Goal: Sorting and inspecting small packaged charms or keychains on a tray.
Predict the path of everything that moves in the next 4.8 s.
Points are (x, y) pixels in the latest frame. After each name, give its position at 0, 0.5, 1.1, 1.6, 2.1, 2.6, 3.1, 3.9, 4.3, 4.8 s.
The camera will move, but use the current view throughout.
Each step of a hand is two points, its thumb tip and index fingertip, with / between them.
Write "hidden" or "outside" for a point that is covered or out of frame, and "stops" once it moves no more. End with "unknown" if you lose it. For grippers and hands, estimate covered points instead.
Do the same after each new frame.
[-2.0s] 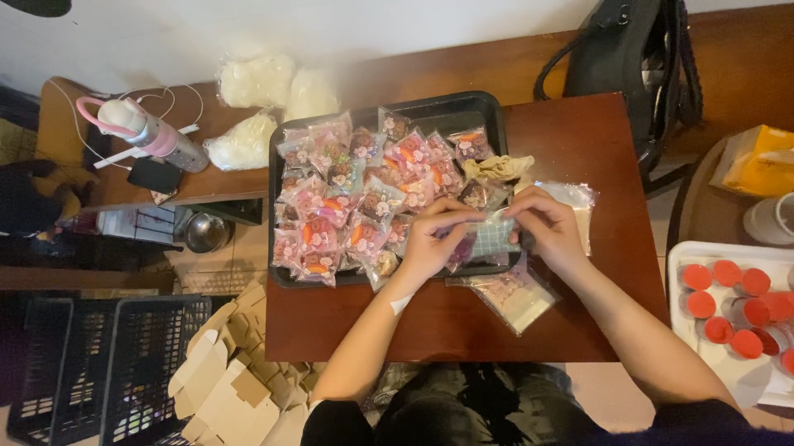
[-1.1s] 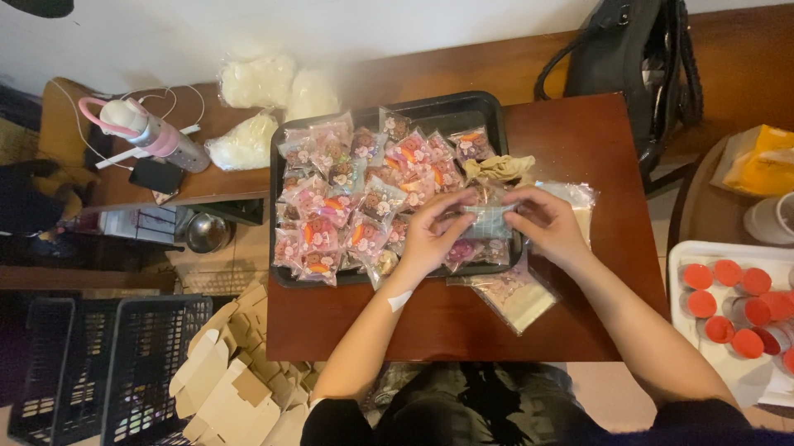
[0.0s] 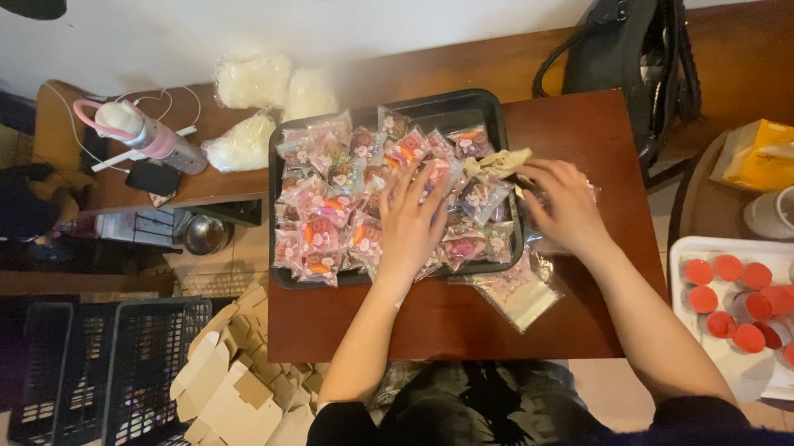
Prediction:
crumpled beige wad: (499, 162) (503, 165) (497, 173) (508, 176) (501, 174) (494, 171) (494, 171) (524, 121) (501, 172) (517, 160)
pink flower packet with dark red item: (470, 141) (470, 141) (470, 141) (470, 141) (470, 141) (459, 115) (457, 121) (462, 111) stops
bluish flower packet with dark item: (481, 197) (481, 197) (481, 197) (481, 197) (481, 197) (481, 197) (481, 197) (481, 197) (484, 203) (485, 214)
left hand: (446, 204)/(444, 172) (473, 219)/(466, 179) (451, 205)/(442, 176) (446, 203)/(439, 176) (344, 185)/(329, 164) (319, 185)/(303, 178) (316, 186)/(301, 176) (316, 180)/(297, 167) (472, 230)/(467, 193) (472, 228)/(470, 213)
right hand: (525, 195)/(520, 171) (510, 198)/(504, 175) (515, 194)/(502, 175) (518, 203)/(507, 183) (486, 185)/(478, 157) (465, 127)/(454, 98) (474, 129)/(457, 115) (539, 119)/(540, 119) (492, 189)/(498, 172) (505, 169)/(518, 160)

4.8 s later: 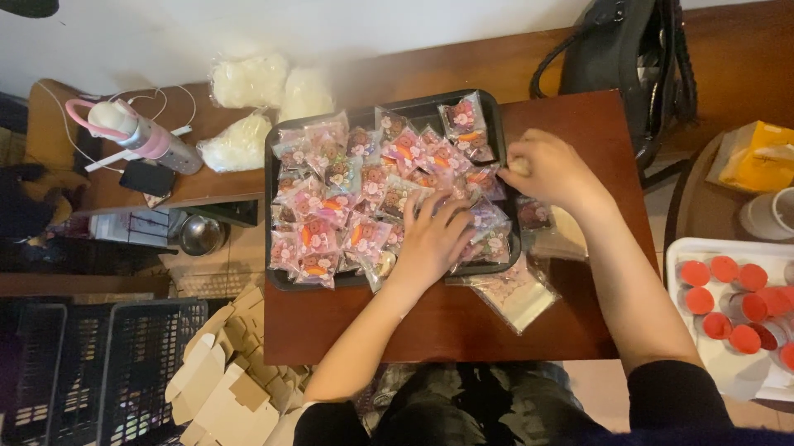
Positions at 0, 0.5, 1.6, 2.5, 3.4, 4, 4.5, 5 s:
crumpled beige wad: (519, 165) (498, 205) (541, 214) (519, 229) (498, 144) (486, 170) (497, 153) hidden
bluish flower packet with dark item: (485, 218) (425, 219) hidden hidden hidden hidden hidden hidden
clear flower packet with dark item: hidden hidden (526, 238) (496, 247) stops
left hand: (473, 233)/(470, 218) (446, 218)/(430, 205) (478, 237)/(470, 224) (460, 227)/(460, 215) (434, 141)/(428, 128) (433, 158)/(434, 126) (455, 181)/(472, 135) (454, 236)/(447, 181)
right hand: (506, 174)/(519, 165) (496, 232)/(486, 201) (528, 232)/(529, 200) (494, 241)/(503, 213) (482, 154)/(481, 121) (483, 187)/(465, 176) (493, 166)/(474, 153) (487, 188)/(464, 190)

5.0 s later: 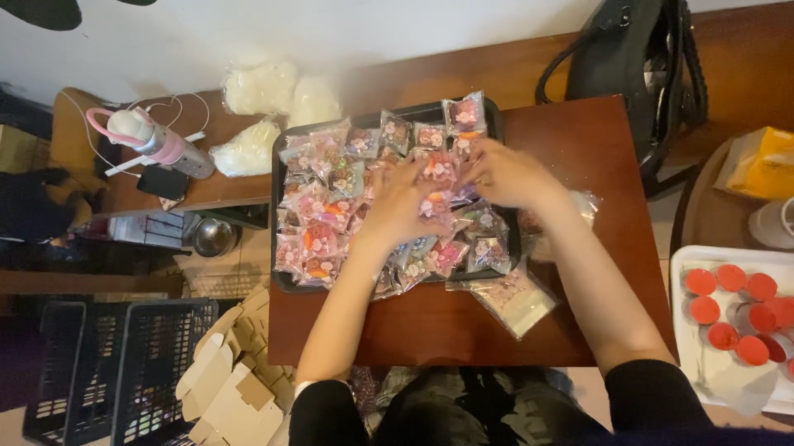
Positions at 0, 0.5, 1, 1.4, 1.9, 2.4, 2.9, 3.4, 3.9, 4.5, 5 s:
crumpled beige wad: hidden hidden hidden hidden hidden hidden hidden hidden hidden (447, 185) (472, 158)
clear flower packet with brown and cream item: (385, 282) (381, 290) (377, 308) stops
pink flower packet with orange and purple items: (434, 204) (419, 206) (400, 201) (402, 206) (406, 206) (409, 207) (410, 208) (407, 208) (408, 208) (413, 193) (448, 155)
left hand: (448, 237)/(442, 183) (440, 227)/(423, 182) (427, 214)/(396, 178) (429, 220)/(401, 181) (431, 219)/(402, 182) (433, 224)/(406, 184) (430, 221)/(400, 182) (430, 224)/(402, 185) (430, 223)/(403, 184) (434, 232)/(406, 183) (388, 213)/(366, 192)
right hand: (482, 190)/(459, 192) (467, 193)/(449, 188) (449, 245)/(440, 230) (442, 241)/(450, 214) (477, 254)/(456, 248) (458, 214)/(461, 188) (445, 159)/(461, 131) (410, 155)/(415, 127) (442, 152)/(439, 130) (424, 203)/(420, 182) (451, 161)/(467, 140)

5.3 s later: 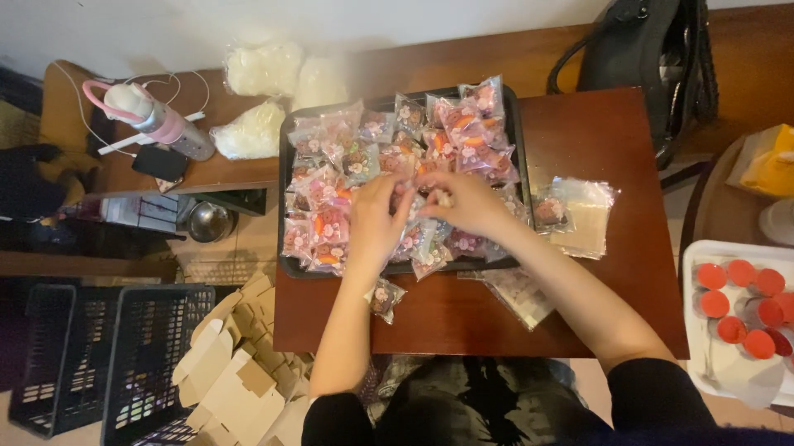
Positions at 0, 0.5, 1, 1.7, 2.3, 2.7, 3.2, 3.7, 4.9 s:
crumpled beige wad: (440, 198) (509, 163) (501, 181) (491, 205) (446, 168) (420, 146) (429, 154) (439, 162) hidden
left hand: (415, 194)/(407, 182) (411, 187)/(403, 170) (394, 186)/(375, 158) (401, 190)/(391, 165) (392, 194)/(391, 165) (412, 195)/(398, 179) (407, 193)/(398, 177) stops
right hand: (417, 213)/(415, 190) (494, 175)/(489, 166) (433, 199)/(427, 162) (497, 229)/(484, 198) (435, 161)/(434, 146) (425, 164)/(408, 151) (446, 195)/(423, 170) (427, 187)/(428, 168) (379, 115)/(370, 107)

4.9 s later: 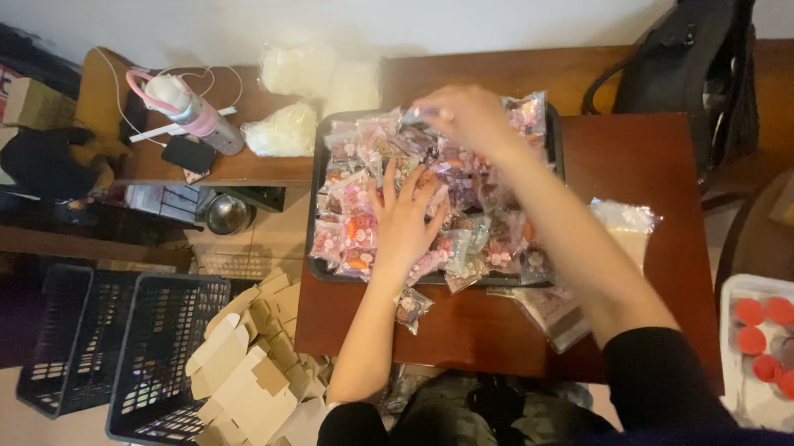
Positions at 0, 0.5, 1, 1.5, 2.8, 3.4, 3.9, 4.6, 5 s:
lilac flower packet with dark item: (419, 116) (470, 129) (471, 139) (471, 139) hidden hidden hidden hidden hidden
left hand: (442, 206)/(436, 186) (443, 203)/(439, 184) (443, 206)/(422, 162) (451, 222)/(437, 179) (444, 228)/(450, 217) (443, 222)/(447, 217) (437, 221)/(434, 220) (429, 209)/(429, 209) (415, 196)/(421, 202)
right hand: (421, 122)/(412, 113) (465, 148)/(467, 137) (444, 207)/(425, 157) (485, 171)/(466, 168) (517, 260)/(497, 257) (449, 270)/(453, 265) (442, 169)/(445, 164) (475, 269)/(483, 251) (466, 243)/(463, 217)

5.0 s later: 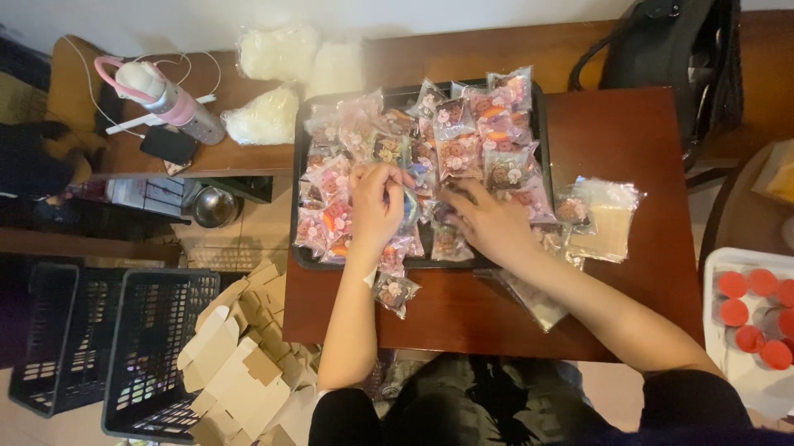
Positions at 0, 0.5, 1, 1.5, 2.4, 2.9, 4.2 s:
crumpled beige wad: hidden hidden hidden hidden hidden (501, 196) (479, 205)
left hand: (392, 178)/(398, 184) (393, 179)/(400, 187) (417, 194)/(421, 197) (434, 200)/(416, 208) (427, 195)/(422, 197) (457, 233)/(449, 209) (442, 179)/(447, 169)
right hand: (447, 224)/(443, 198) (454, 254)/(448, 246) (460, 245)/(461, 233) (457, 206)/(458, 194) (450, 225)/(447, 185) (484, 202)/(489, 180) (452, 210)/(449, 193)

